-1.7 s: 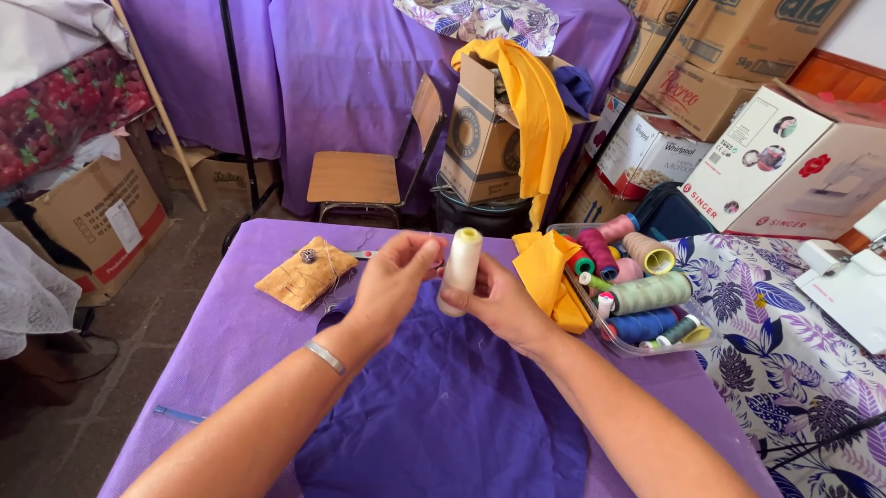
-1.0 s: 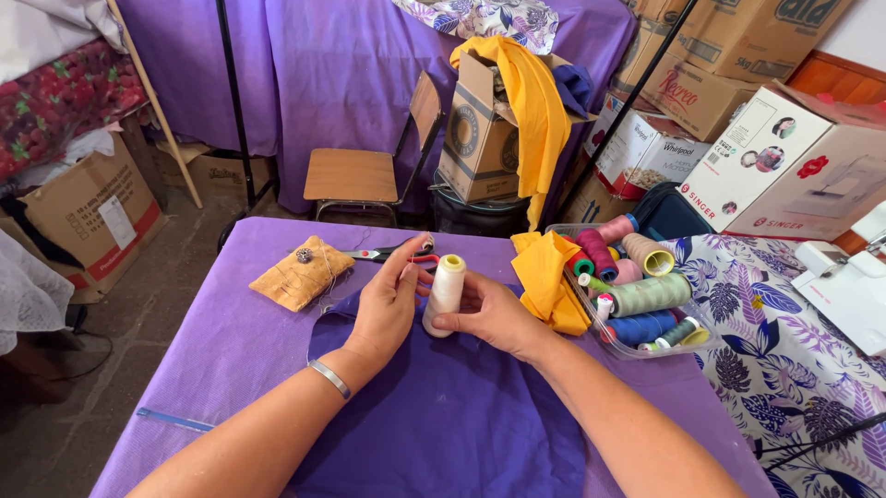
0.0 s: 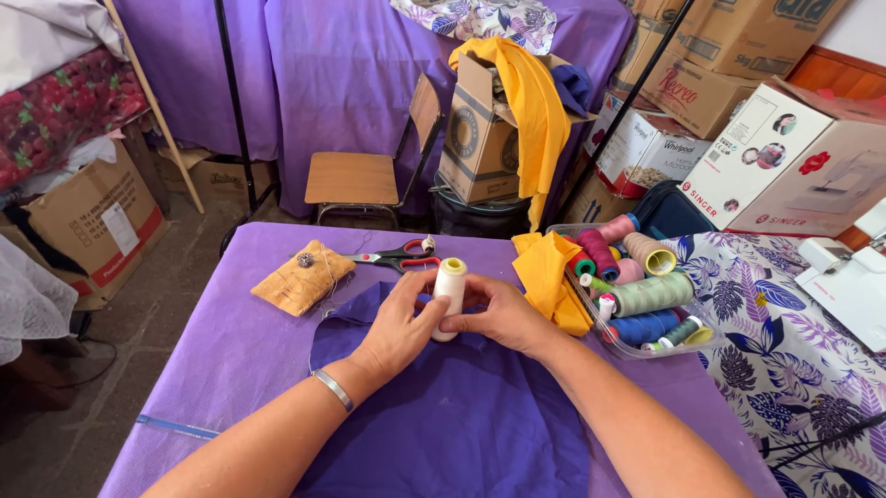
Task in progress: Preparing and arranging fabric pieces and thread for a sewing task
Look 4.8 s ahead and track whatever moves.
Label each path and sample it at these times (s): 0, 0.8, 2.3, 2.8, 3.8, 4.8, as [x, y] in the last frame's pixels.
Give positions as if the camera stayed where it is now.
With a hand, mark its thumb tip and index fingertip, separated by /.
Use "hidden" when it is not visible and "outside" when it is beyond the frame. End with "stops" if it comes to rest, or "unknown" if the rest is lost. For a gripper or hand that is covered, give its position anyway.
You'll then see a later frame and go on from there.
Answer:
white thread cone: [448, 295] [442, 292] [443, 260] [453, 265] [446, 264] [453, 295]
strand of white thread: hidden hidden hidden hidden [463, 285] [488, 250]
left hand: [446, 299]/[448, 274] [451, 300]/[444, 272] [463, 297]/[434, 256] [466, 302]/[459, 271] [445, 288]/[462, 286] [464, 322]/[454, 287]
right hand: [434, 329]/[441, 296] [457, 311]/[459, 300] [458, 279]/[462, 274] [477, 266]/[481, 262] [460, 286]/[468, 280] [519, 232]/[518, 236]

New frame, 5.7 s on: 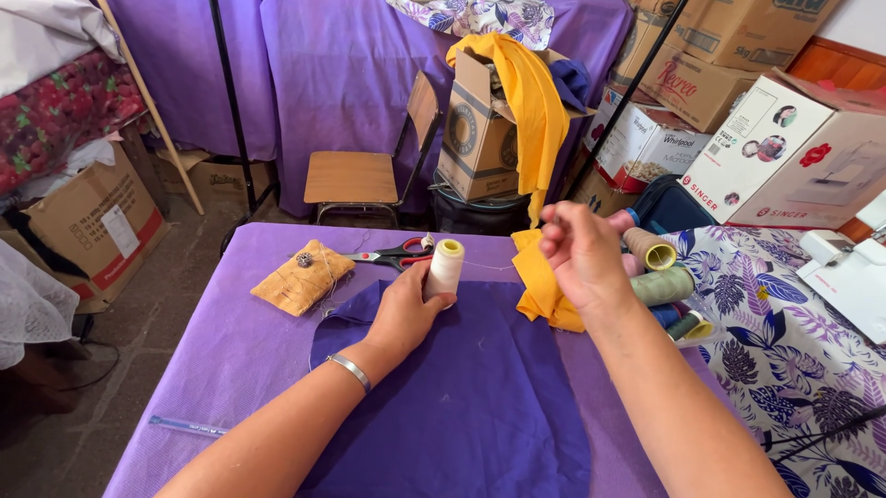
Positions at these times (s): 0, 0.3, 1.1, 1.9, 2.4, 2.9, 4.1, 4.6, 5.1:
strand of white thread: [501, 267] [499, 279] [484, 272] [474, 268] [471, 285] [478, 286] [468, 287] [476, 284] [478, 286]
left hand: [458, 299]/[441, 269] [459, 306]/[435, 263] [491, 270]/[485, 256] [458, 265]/[455, 265] [458, 268]/[456, 267] [442, 255]/[463, 257] [462, 270]/[468, 263] [469, 267]/[474, 258] [474, 269]/[482, 259]
right hand: [558, 204]/[563, 210] [516, 226]/[515, 230] [492, 251]/[495, 254] [494, 249]/[488, 265] [469, 276]/[468, 265] [476, 255]/[476, 253] [467, 257]/[467, 253] [469, 247]/[471, 243] [480, 255]/[483, 253]

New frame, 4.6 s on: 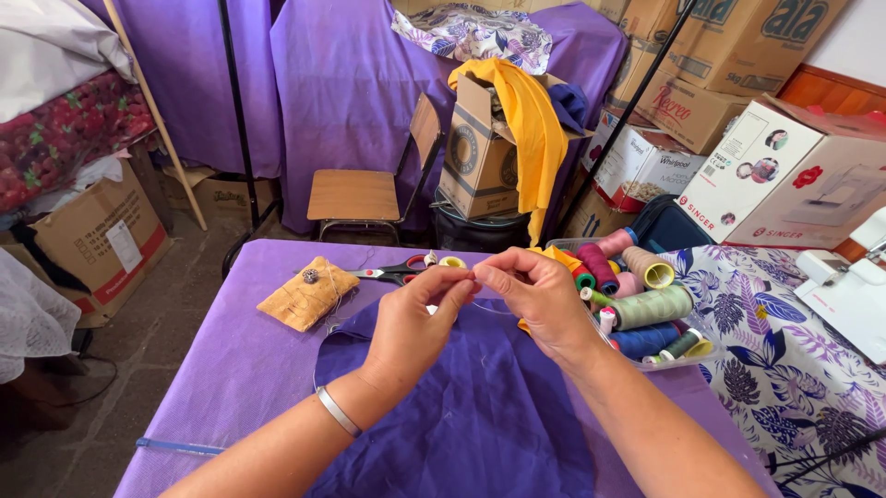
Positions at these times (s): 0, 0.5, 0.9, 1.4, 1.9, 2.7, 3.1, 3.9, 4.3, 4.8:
strand of white thread: [479, 302] [481, 304] [479, 320] stops
right hand: [473, 265]/[475, 262] [483, 273]/[486, 271] [481, 279]/[486, 277] [486, 280]/[491, 281] stops

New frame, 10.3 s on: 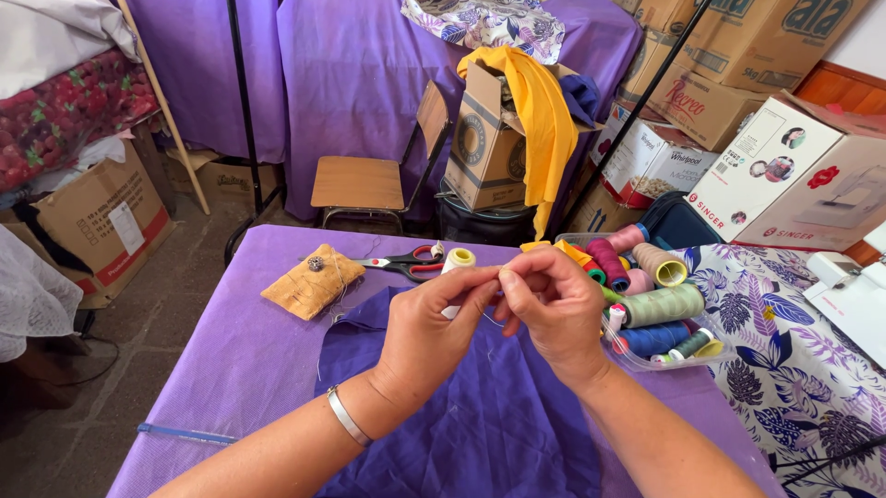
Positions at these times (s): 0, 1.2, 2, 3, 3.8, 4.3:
strand of white thread: [491, 318] [488, 317] [485, 315] [487, 311] [486, 296] [488, 292]
left hand: [489, 285]/[496, 276] [488, 283]/[494, 277] [484, 275]/[490, 265] [479, 282]/[483, 280] [470, 277]/[476, 276] [473, 274]/[479, 272]
right hand: [504, 278]/[507, 277] [504, 274]/[504, 272] [502, 273]/[501, 271] [489, 280]/[488, 277] [479, 278]/[480, 273] [488, 267]/[492, 260]

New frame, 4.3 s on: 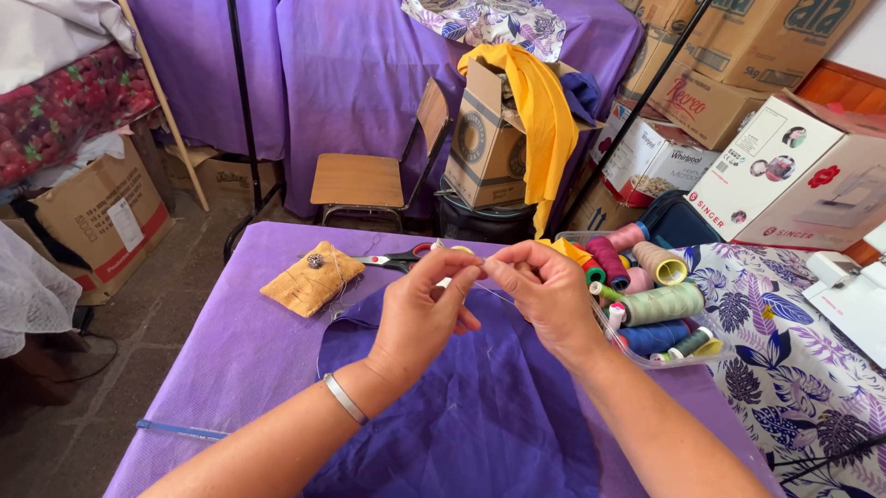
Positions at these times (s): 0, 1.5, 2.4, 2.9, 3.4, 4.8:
strand of white thread: [489, 289] [487, 288] [489, 290] [490, 289] [490, 288] [488, 320]
left hand: [474, 271]/[480, 269] [480, 280]/[487, 273] [481, 279]/[489, 270] [485, 280]/[491, 274] [486, 281]/[492, 274] [492, 275]/[487, 260]

